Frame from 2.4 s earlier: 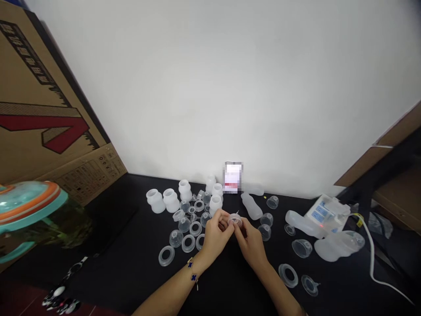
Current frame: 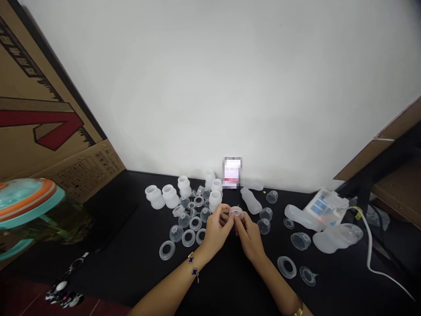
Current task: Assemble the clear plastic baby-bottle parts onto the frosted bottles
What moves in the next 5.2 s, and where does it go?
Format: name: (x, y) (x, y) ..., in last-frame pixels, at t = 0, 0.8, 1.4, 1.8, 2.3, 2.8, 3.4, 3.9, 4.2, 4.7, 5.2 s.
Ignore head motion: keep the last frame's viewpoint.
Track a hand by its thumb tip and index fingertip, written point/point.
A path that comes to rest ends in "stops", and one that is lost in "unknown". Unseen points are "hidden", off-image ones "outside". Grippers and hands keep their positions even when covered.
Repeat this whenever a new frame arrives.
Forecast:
right hand: (235, 216)/(233, 221) (234, 217)/(234, 223) (233, 217)/(233, 223) (233, 218)/(231, 223) (232, 218)/(230, 216) (232, 217)/(230, 214) (234, 217)/(231, 217) (234, 217)/(232, 213) stops

